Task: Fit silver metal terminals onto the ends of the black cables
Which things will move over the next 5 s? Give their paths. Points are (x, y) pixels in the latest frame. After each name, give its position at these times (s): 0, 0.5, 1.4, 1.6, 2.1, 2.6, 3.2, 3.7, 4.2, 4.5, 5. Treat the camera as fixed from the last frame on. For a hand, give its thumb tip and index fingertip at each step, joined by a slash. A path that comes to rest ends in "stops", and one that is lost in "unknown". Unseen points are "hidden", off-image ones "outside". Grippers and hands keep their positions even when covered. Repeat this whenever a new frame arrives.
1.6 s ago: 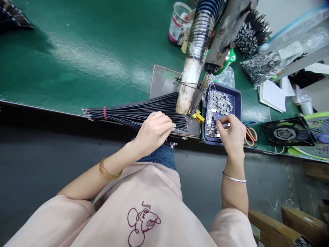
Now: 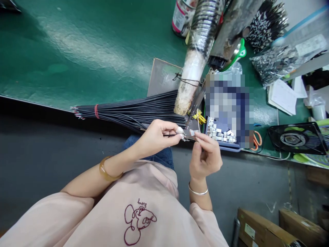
thin silver solder wire: (198, 123) (202, 126) (200, 120) (201, 120) (204, 121) (206, 122) (206, 131) (203, 125) (200, 120) (228, 135) (221, 98)
silver metal terminal: (191, 133) (187, 130) (187, 127) (188, 125) (187, 129) (188, 136) (186, 134) (185, 126) (186, 127) (185, 146) hidden
left hand: (182, 136)/(181, 140) (183, 131)/(179, 139) (183, 129)/(180, 134) (184, 128)/(182, 133) (182, 131)/(180, 137) (180, 136)/(176, 145) (180, 134)/(177, 142) (184, 127)/(180, 134) (183, 127)/(180, 135) (179, 144)/(177, 150) (174, 122)/(171, 126)
right hand: (194, 142)/(193, 138) (188, 141)/(188, 142) (189, 134)/(188, 135) (188, 133)/(188, 132) (188, 136)/(188, 136) (196, 137)/(196, 135) (216, 145)/(219, 139) (188, 133)/(189, 134) (188, 136)/(188, 139) (232, 156)/(237, 151) (217, 118)/(217, 121)

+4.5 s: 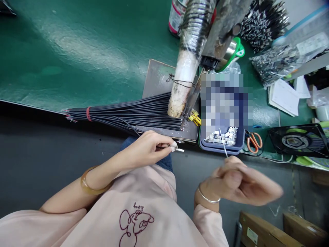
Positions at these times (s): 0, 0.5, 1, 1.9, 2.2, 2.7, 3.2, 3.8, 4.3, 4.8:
thin silver solder wire: (223, 139) (218, 99) (222, 99) hidden hidden hidden (192, 124) hidden hidden (194, 120)
black cable: hidden (123, 120) (118, 125) (121, 125) (122, 124) (120, 123) (118, 122) (121, 123) (122, 122) (123, 121)
silver metal terminal: hidden hidden (227, 124) (181, 134) (180, 136) (180, 133) (185, 134) (182, 130) stops
left hand: (173, 148)/(171, 154) (169, 124)/(167, 129) (163, 147)/(159, 143) (174, 139)/(176, 142) (175, 141)/(176, 143) (175, 137)/(171, 146) (177, 137)/(170, 143) (176, 133)/(174, 139) (177, 132)/(173, 137) (176, 132)/(175, 136)
right hand: (226, 161)/(232, 156) (214, 120)/(215, 123) (227, 125)/(228, 131) (183, 140)/(181, 138) (183, 140)/(181, 140) (182, 142)/(181, 140) (190, 142)/(191, 141) (183, 140)/(183, 140) (182, 138)/(183, 141) (183, 135)/(183, 136)

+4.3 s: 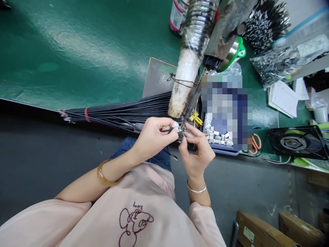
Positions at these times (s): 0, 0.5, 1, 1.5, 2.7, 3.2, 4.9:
thin silver solder wire: hidden (194, 120) (194, 121) (200, 122) hidden hidden (223, 93)
silver metal terminal: (182, 129) (184, 128) (182, 133) (184, 141) (181, 130) (182, 129) hidden
left hand: (177, 132)/(173, 137) (176, 132)/(175, 136) (177, 134)/(172, 140) (175, 143)/(171, 152) (179, 132)/(177, 138) (178, 132)/(177, 138) unknown
right hand: (182, 139)/(183, 141) (184, 135)/(184, 136) (183, 138)/(183, 139) (193, 142)/(193, 141) (183, 137)/(183, 138) (184, 137)/(184, 140) (222, 121)/(224, 124)

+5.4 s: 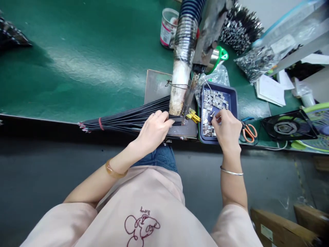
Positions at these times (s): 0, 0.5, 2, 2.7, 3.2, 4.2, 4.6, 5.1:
silver metal terminal: hidden (221, 116) (183, 131) (184, 131) (183, 127) (184, 124) (184, 125) (184, 129)
left hand: (170, 124)/(171, 124) (169, 128)/(175, 128) (180, 135)/(182, 138) (181, 133)/(178, 136) (180, 130)/(180, 134) (180, 126)/(182, 128) (179, 128)/(180, 131) (180, 131)/(179, 136)
right hand: (216, 117)/(216, 119) (223, 120)/(222, 123) (186, 136)/(184, 135) (188, 138)/(188, 137) (184, 136)/(184, 137) (184, 132)/(184, 131) (184, 130)/(185, 130) (184, 135)/(184, 134)

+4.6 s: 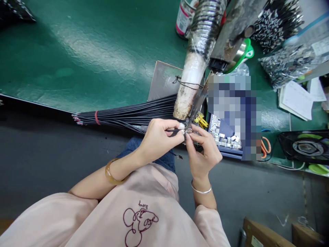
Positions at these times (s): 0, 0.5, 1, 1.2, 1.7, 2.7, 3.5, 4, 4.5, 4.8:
thin silver solder wire: hidden hidden (194, 128) (194, 130) hidden hidden hidden (231, 104) (226, 97) (225, 101)
silver metal terminal: (188, 130) (187, 136) (193, 144) (187, 145) (187, 139) (187, 131) (186, 133) (183, 158) hidden hidden
left hand: (182, 133)/(183, 136) (182, 137)/(181, 142) (181, 142)/(178, 148) (180, 145)/(174, 155) (178, 142)/(177, 152) (181, 131)/(179, 137) (179, 135)/(177, 141) (178, 152)/(180, 154) (176, 130)/(176, 133) (179, 143)/(184, 144)
right hand: (188, 136)/(188, 137) (187, 141)/(186, 141) (193, 148)/(193, 150) (193, 145)/(195, 146) (184, 146)/(184, 142) (188, 138)/(187, 139) (189, 144)/(189, 144) (232, 131)/(236, 134) (226, 123)/(229, 125) (224, 130)/(226, 133)

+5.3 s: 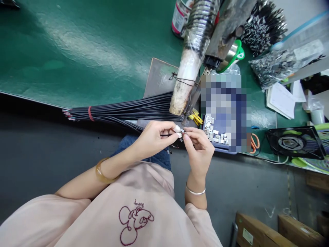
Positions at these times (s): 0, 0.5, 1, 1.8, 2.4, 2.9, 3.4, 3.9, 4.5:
silver metal terminal: (182, 130) (182, 132) (182, 131) (182, 129) (183, 127) (183, 127) (184, 132) (181, 142) (178, 137)
left hand: (180, 136)/(178, 140) (177, 138)/(176, 143) (179, 133)/(177, 137) (177, 131)/(179, 135) (176, 129)/(176, 133) (176, 129)/(177, 133) (177, 131)/(175, 139) (176, 142)/(172, 151) (178, 140)/(171, 148)
right hand: (185, 136)/(183, 135) (184, 139)/(182, 139) (187, 142)/(187, 141) (184, 137)/(185, 139) (184, 135)/(184, 137) (183, 135)/(183, 139) (183, 137)/(183, 136) (185, 141)/(186, 143) (179, 138)/(178, 139)

